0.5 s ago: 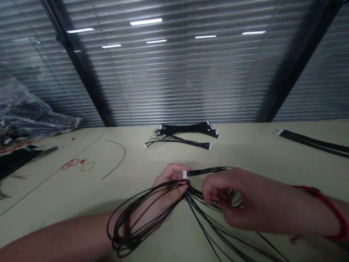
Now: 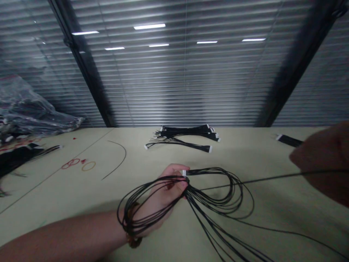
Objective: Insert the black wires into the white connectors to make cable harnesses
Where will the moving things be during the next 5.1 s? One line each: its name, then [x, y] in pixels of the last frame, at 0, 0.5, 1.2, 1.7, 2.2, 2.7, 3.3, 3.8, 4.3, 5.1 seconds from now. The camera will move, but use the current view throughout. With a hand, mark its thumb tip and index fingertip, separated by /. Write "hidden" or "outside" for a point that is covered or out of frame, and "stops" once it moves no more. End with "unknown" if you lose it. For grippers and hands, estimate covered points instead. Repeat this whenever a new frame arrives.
black wire harness with white connector: [187, 188] [191, 191] [195, 198] [198, 203] [181, 180] [188, 190] [189, 192] [185, 186] [191, 191] [194, 195]
left hand: [190, 181]/[190, 172] [194, 188]/[191, 173] [191, 193]/[193, 181] [196, 197]/[199, 185] [182, 174]/[180, 165] [187, 183]/[186, 172] [188, 185]/[187, 174] [187, 181]/[186, 172] [188, 185]/[188, 175] [192, 189]/[192, 180]

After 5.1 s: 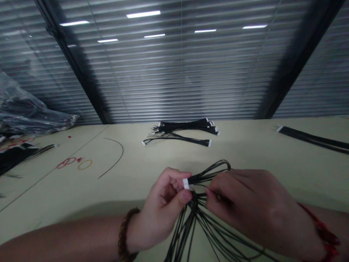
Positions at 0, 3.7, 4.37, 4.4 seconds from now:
black wire harness with white connector: [193, 198] [186, 186] stops
left hand: [191, 190]/[190, 180] [180, 172]/[184, 166] [186, 181]/[183, 169] [186, 181]/[183, 169]
right hand: [212, 190]/[221, 201] [200, 195]/[213, 211] [198, 197]/[200, 209] [198, 197]/[201, 209]

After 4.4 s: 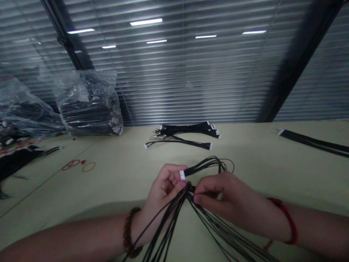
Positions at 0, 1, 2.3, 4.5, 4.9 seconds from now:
black wire harness with white connector: [188, 188] [187, 186] [194, 198] [191, 188] [191, 191]
left hand: [187, 182]/[185, 171] [191, 183]/[185, 169] [193, 192]/[193, 181] [187, 182]/[187, 171] [188, 186]/[188, 175]

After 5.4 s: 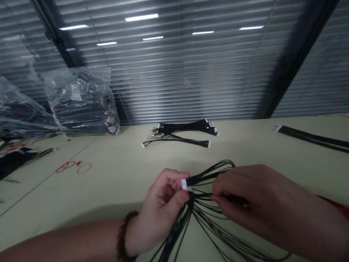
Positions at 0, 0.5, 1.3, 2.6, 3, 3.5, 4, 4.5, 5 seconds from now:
black wire harness with white connector: [191, 197] [195, 200] [190, 192] [186, 190] [194, 201] [196, 202] stops
left hand: [189, 191]/[189, 178] [195, 193]/[194, 183] [187, 185]/[187, 172] [187, 185]/[184, 171] [191, 196]/[191, 182] [193, 198]/[194, 185] [194, 199]/[196, 186] [196, 201]/[198, 189] [196, 197]/[195, 183]
right hand: [220, 195]/[231, 207] [208, 190]/[210, 196] [201, 205]/[204, 218] unknown

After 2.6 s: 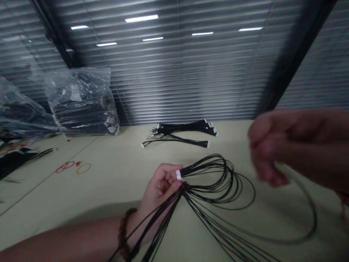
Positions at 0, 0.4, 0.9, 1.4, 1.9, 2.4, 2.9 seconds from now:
black wire harness with white connector: [184, 187] [191, 197] [193, 198] stops
left hand: [185, 182]/[182, 169] [189, 193]/[188, 179] [190, 194]/[191, 181] [191, 195]/[193, 183] [193, 197]/[195, 185] [194, 193]/[192, 181] [192, 195]/[191, 182]

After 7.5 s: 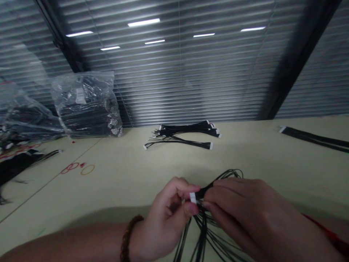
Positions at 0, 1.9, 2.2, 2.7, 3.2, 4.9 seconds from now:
black wire harness with white connector: [200, 209] [184, 189] [189, 196] [192, 199] [188, 188] [187, 195]
left hand: [196, 205]/[200, 194] [189, 184]/[182, 171] [186, 189]/[186, 177] [190, 193]/[191, 182] [190, 183]/[186, 172] [183, 188]/[183, 176]
right hand: [213, 202]/[214, 217] [258, 139]/[252, 162] [220, 198]/[230, 213] [222, 198]/[229, 210] [217, 192]/[219, 195] [224, 199]/[227, 206]

